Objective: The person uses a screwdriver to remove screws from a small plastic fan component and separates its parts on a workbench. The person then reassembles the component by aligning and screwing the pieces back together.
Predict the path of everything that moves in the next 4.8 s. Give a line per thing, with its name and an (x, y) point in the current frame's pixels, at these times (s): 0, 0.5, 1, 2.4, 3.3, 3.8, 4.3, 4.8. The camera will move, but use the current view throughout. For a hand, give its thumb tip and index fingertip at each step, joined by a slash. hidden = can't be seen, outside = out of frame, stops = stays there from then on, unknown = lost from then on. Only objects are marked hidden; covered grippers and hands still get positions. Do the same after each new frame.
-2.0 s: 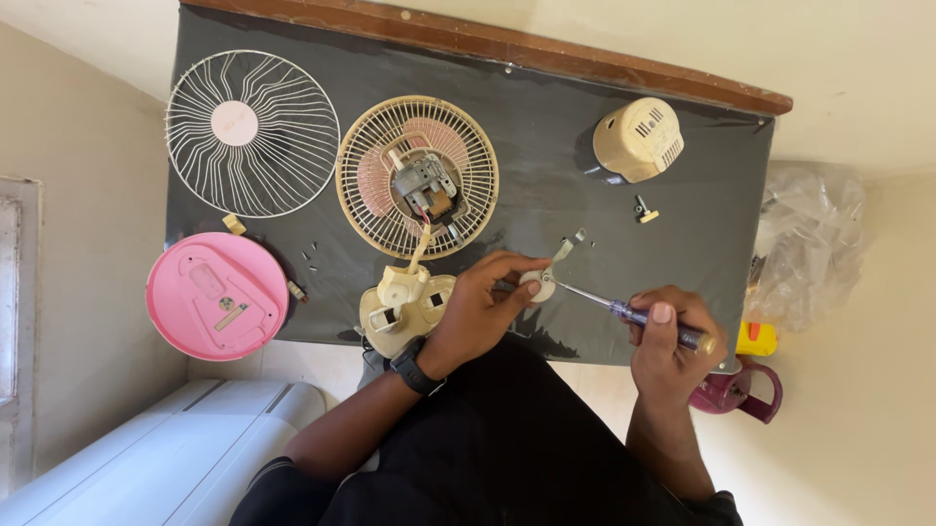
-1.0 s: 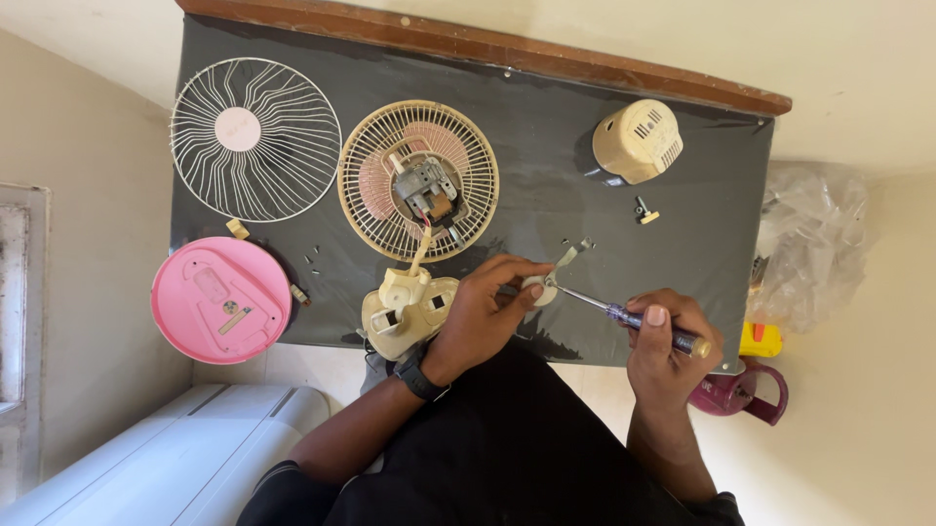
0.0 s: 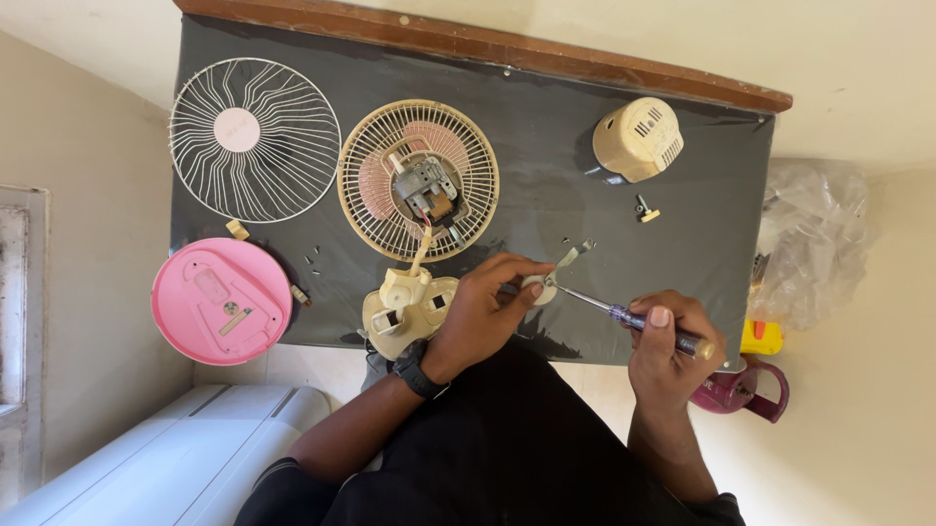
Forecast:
purple-handled screwdriver: (636, 320) (634, 318) (634, 312) (631, 298) (632, 303) (631, 305) (629, 307) (623, 312)
right hand: (661, 308)/(645, 309) (651, 303)/(642, 303) (639, 299)/(653, 303) (643, 307)/(684, 291) (638, 306)/(658, 303) (634, 307)/(657, 305) (634, 308)/(653, 304) (619, 317)/(645, 309)

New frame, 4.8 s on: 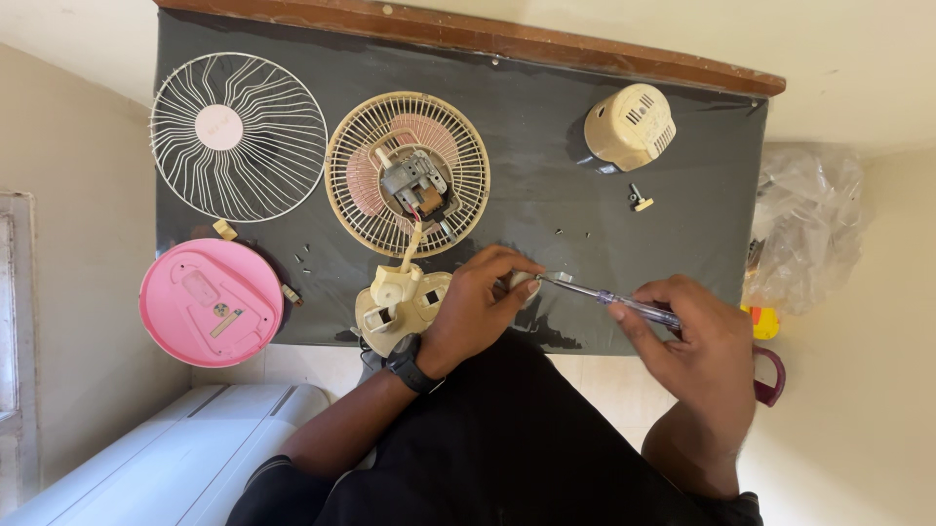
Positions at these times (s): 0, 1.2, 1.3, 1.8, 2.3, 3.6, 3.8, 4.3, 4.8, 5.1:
purple-handled screwdriver: (619, 301) (611, 299) (608, 299) (602, 300) (594, 295) (599, 289) (600, 290) (602, 289) (660, 260) (593, 234)
white plastic gear with metal link arm: (526, 282) (522, 282) (523, 283) (520, 281) (515, 274) (520, 284) (521, 285) (521, 286) (513, 263) (515, 259)
left hand: (535, 285)/(542, 270) (531, 286)/(538, 269) (531, 287)/(538, 268) (527, 285)/(534, 269) (518, 273)/(525, 259) (524, 283)/(532, 271) (525, 283)/(533, 271) (527, 285)/(533, 273) (520, 259)/(522, 246) (518, 255)/(521, 238)
right hand: (615, 306)/(641, 297) (614, 311)/(639, 301) (611, 315)/(632, 301) (598, 306)/(641, 311) (594, 311)/(616, 299) (589, 293)/(621, 284) (595, 299)/(616, 287) (588, 301)/(610, 289) (655, 262)/(666, 254) (575, 272)/(591, 251)

